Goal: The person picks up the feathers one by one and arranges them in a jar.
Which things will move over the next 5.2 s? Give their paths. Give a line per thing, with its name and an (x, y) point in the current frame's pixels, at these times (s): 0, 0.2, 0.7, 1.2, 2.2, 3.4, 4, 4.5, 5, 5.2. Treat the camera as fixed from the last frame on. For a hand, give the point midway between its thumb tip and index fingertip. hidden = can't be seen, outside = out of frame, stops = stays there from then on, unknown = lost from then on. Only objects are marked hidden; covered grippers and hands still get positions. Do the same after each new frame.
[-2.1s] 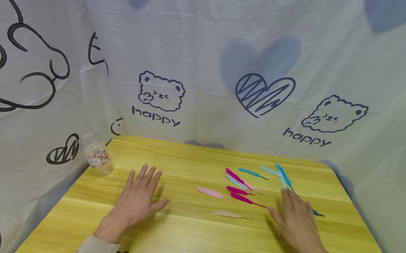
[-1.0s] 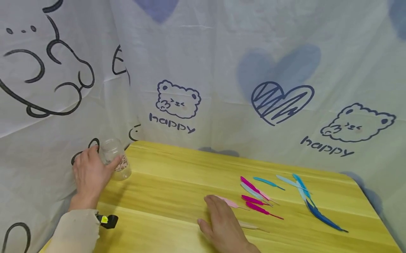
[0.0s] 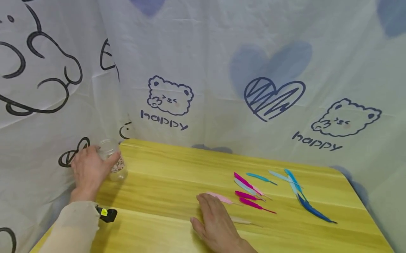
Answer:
clear plastic jar: (114, 161) (121, 163) (140, 169) (165, 178) (196, 198) stops
left hand: (113, 149) (121, 153) (140, 158) (164, 168) (195, 189) stops
right hand: (194, 203) (195, 202) (195, 202) (196, 199) (202, 200) (236, 196) (247, 206) (245, 214) stops

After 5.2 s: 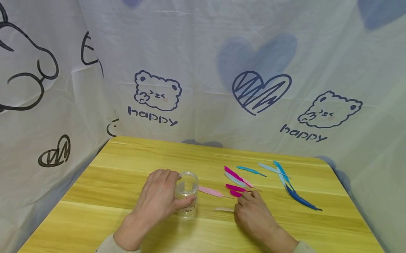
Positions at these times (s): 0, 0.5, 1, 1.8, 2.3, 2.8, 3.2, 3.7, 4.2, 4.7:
cream feather: (228, 209) (231, 206) (233, 186) (224, 167) (206, 159) (188, 156) (184, 158) (185, 166) (187, 168) hidden
right hand: (237, 206) (239, 200) (239, 183) (224, 166) (209, 160) (192, 162) (190, 166) (190, 170) (191, 172) (191, 173)

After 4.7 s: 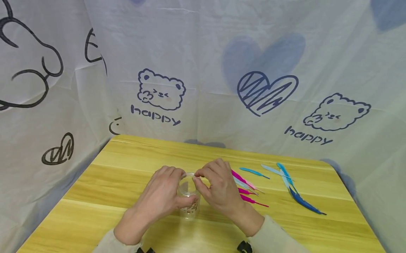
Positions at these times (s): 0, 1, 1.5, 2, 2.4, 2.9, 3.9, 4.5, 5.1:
light pink feather: (213, 193) (213, 193) (213, 193) (213, 194) (213, 197) (214, 191) (217, 175) (208, 166) (195, 162)
right hand: (194, 175) (216, 178) (216, 185) (218, 190) (217, 191) (218, 188) (220, 173) (212, 165) (196, 164)

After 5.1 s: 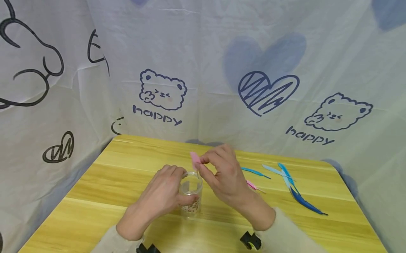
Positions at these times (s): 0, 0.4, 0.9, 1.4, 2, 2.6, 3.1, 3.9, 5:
light pink feather: (196, 161) (195, 168) (194, 174) (196, 181) (198, 189) stops
right hand: (197, 163) (197, 169) (195, 172) (197, 175) (229, 175) (249, 186) (249, 194) (248, 199) (247, 200)

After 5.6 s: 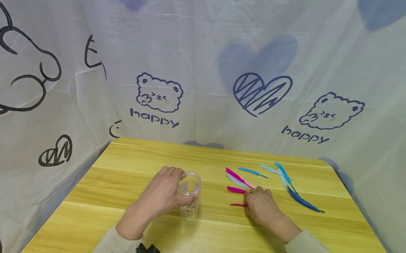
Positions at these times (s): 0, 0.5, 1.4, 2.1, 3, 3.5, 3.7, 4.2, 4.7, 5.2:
magenta feather: (240, 205) (240, 195) (238, 175) (205, 156) (190, 162) (189, 166) (190, 166) (194, 165) (195, 164) (186, 187)
right hand: (244, 202) (243, 191) (238, 173) (208, 162) (193, 167) (193, 169) stops

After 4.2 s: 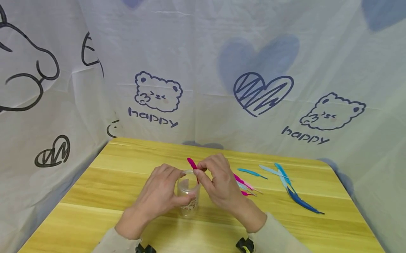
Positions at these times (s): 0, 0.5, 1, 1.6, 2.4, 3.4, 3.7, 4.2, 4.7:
magenta feather: (193, 166) (194, 165) (185, 188) stops
right hand: (196, 170) (196, 169) (195, 170) (207, 170) (240, 170) (255, 173) (256, 174) stops

